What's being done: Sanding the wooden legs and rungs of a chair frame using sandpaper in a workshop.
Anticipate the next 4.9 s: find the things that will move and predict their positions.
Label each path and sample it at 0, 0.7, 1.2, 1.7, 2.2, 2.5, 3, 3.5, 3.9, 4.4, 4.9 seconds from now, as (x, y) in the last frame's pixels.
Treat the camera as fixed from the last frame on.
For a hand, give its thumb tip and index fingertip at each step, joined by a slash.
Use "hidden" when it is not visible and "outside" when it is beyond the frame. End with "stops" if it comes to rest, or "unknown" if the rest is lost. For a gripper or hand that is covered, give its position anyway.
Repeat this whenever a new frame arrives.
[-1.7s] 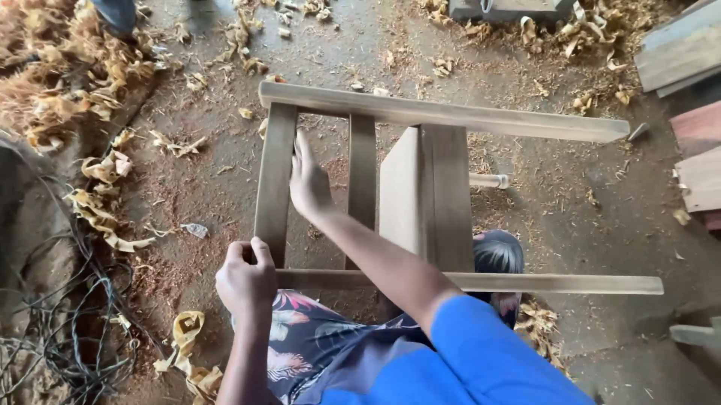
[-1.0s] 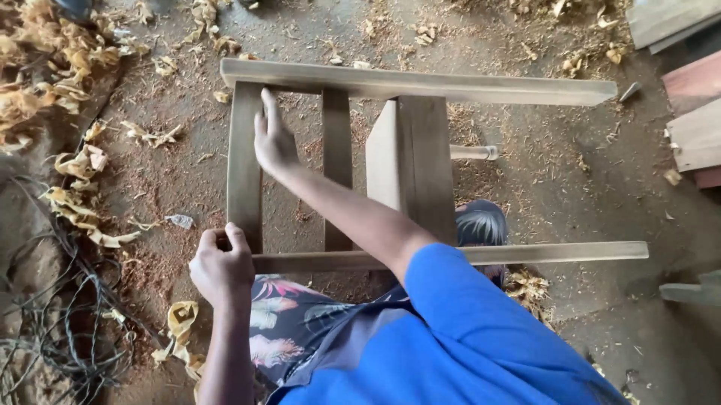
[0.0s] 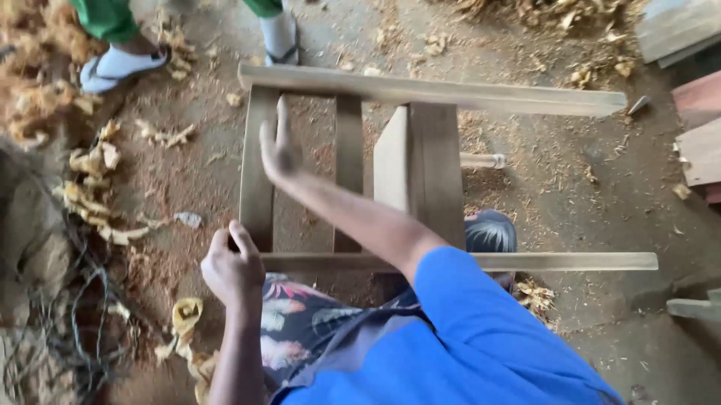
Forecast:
wooden chair frame: (415, 174) (410, 185) (408, 174) (404, 182) (404, 188) (404, 185) (406, 172) (403, 171) (397, 173) (398, 166) (398, 167)
reddish-brown sandpaper piece: hidden hidden hidden hidden hidden (264, 205) (288, 209) (277, 213) (268, 215) (256, 219) (260, 212)
left hand: (233, 226)/(238, 240) (229, 225)/(235, 244) (223, 222)/(229, 238) (220, 224)/(231, 238) (221, 235)/(231, 239) (217, 233)/(229, 239) (210, 223)/(227, 237) (204, 222)/(225, 237) (203, 223)/(223, 239) stops
right hand: (257, 133)/(278, 101) (240, 167)/(274, 129) (232, 190)/(263, 139) (226, 226)/(253, 165) (221, 192)/(260, 145) (259, 212)/(259, 161) (285, 211)/(273, 199) (247, 242)/(258, 236) (247, 242)/(256, 237) (248, 219)/(260, 216) (248, 215)/(259, 209)

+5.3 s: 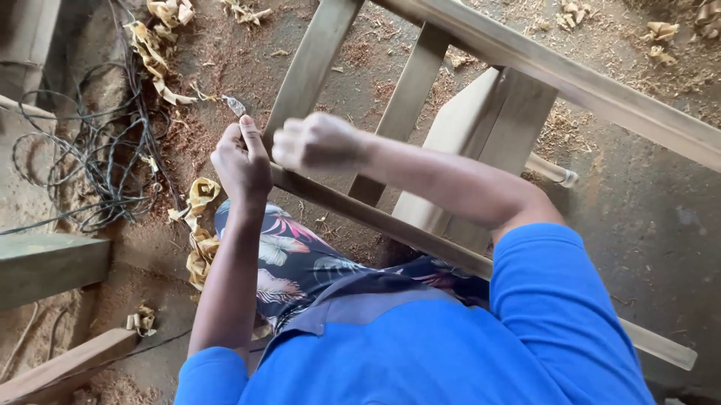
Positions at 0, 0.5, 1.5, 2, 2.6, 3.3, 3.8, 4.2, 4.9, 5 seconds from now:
wooden chair frame: (480, 141) (479, 142) (483, 138) (484, 133) (485, 131) (476, 142) (482, 144) (470, 173) (501, 164) (506, 161)
reddish-brown sandpaper piece: hidden hidden (307, 138) (308, 132) (309, 126) (312, 133) (318, 119) (290, 104) (319, 134) (322, 132)
left hand: (246, 117)/(260, 141) (247, 119)/(258, 143) (237, 121)/(264, 143) (233, 121)/(264, 141) (234, 119)/(260, 140) (236, 121)/(259, 139) (236, 124)/(260, 139) (340, 172)/(328, 120) (328, 149)/(320, 112) (330, 134)/(321, 80)
right hand: (287, 139)/(294, 141) (291, 137)/(301, 141) (294, 120)/(307, 123) (286, 127)/(302, 129) (302, 111)/(297, 111) (285, 110)/(291, 115) (311, 95)/(322, 101) (330, 115)/(322, 115) (442, 135)/(451, 112) (442, 136)/(452, 112)

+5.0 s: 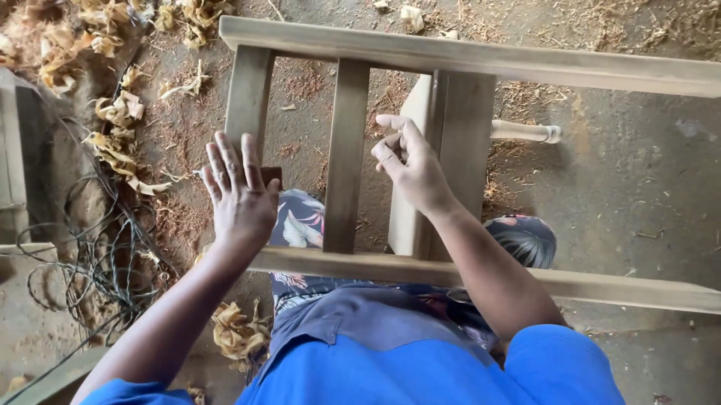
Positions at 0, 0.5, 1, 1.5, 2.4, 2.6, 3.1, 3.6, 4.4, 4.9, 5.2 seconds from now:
wooden chair frame: (442, 155) (451, 162) (452, 162) (455, 173) (445, 144) (444, 156) (450, 162) (452, 168) (444, 175) (441, 165) (450, 157)
reddish-brown sandpaper piece: (268, 178) (267, 123) (277, 74) (265, 129) (292, 54) (292, 67) (290, 61) (285, 88) (276, 194) (268, 192) (271, 207)
left hand: (277, 176)/(247, 132) (263, 118)/(223, 80) (266, 88)/(222, 45) (268, 141)/(243, 108) (280, 67)/(277, 50) (281, 82)/(275, 59) (281, 81)/(273, 59) (271, 103)/(271, 74) (281, 188)/(267, 160) (279, 192)/(238, 133) (277, 205)/(235, 147)
right hand: (378, 146)/(379, 119) (396, 136)/(401, 104) (385, 153)/(381, 110) (407, 137)/(414, 97) (380, 150)/(385, 103) (379, 153)/(384, 107) (385, 153)/(388, 106) (379, 155)/(378, 110) (394, 144)/(397, 111) (408, 125)/(417, 89) (407, 131)/(414, 91)

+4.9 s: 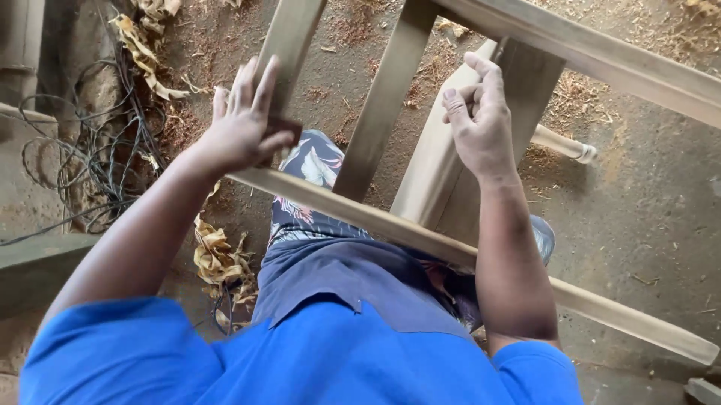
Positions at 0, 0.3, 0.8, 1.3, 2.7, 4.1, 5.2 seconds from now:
wooden chair frame: (473, 141) (479, 135) (471, 141) (459, 143) (481, 124) (475, 129) (479, 132)
reddish-brown sandpaper piece: (284, 130) (283, 147) (323, 22) (291, 105) (274, 112) hidden (307, 26)
left hand: (295, 133)/(269, 57) (289, 146)/(262, 72) (325, 23)/outside (299, 114)/(265, 32) (289, 114)/(240, 59) (305, 45)/outside (319, 20)/(276, 6)
right hand: (449, 92)/(469, 55) (447, 98)/(467, 54) (467, 87)/(490, 52) (434, 105)/(453, 59) (427, 107)/(442, 55) (433, 116)/(447, 59) (430, 135)/(441, 83)

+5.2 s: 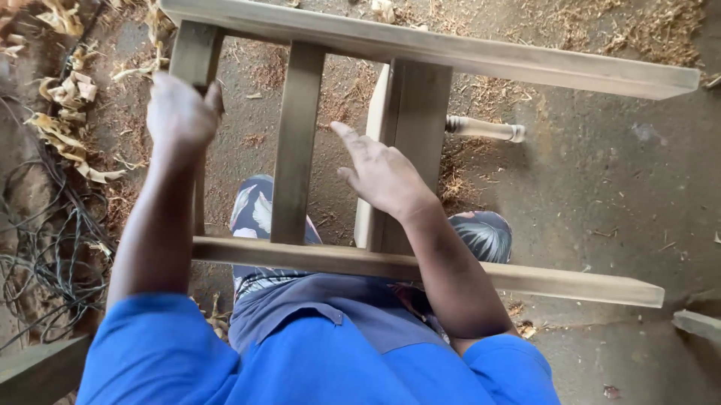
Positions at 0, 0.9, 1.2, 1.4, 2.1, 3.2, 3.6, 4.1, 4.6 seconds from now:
wooden chair frame: (392, 152) (376, 171) (384, 169) (384, 169) (384, 155) (371, 150) (379, 146) (378, 153) (376, 152)
reddish-brown sandpaper piece: (210, 96) (260, 168) (375, 136) (427, 113) hidden hidden hidden hidden hidden
left hand: (219, 88)/(173, 86) (259, 156)/(216, 114) (347, 167)/(320, 111) (338, 138)/(312, 86) (209, 104)/(188, 112) (195, 101)/(178, 113) (196, 99)/(180, 111) (199, 101)/(181, 112) (195, 105)/(176, 113)
right hand: (344, 168)/(339, 120) (321, 162)/(318, 112) (391, 132)/(386, 123) (444, 110)/(437, 98) (305, 85)/(309, 54) (289, 83)/(295, 52) (297, 71)/(299, 36) (299, 100)/(317, 60) (298, 91)/(304, 56)

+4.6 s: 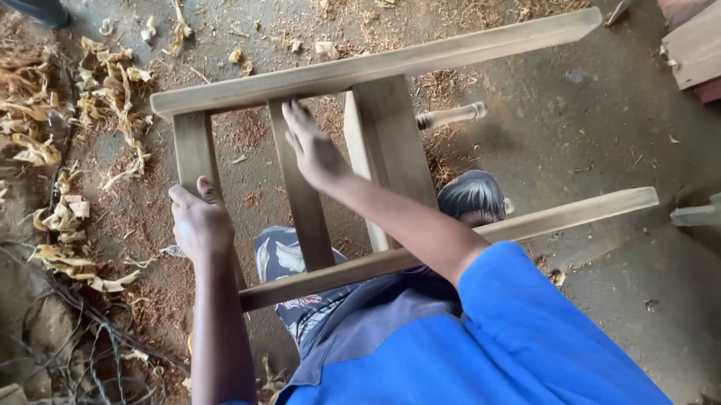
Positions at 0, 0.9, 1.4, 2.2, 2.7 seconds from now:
right hand: (288, 141)/(285, 111) (292, 146)/(286, 116) (314, 190)/(298, 157) (306, 193)/(298, 158) (310, 198)/(299, 158)

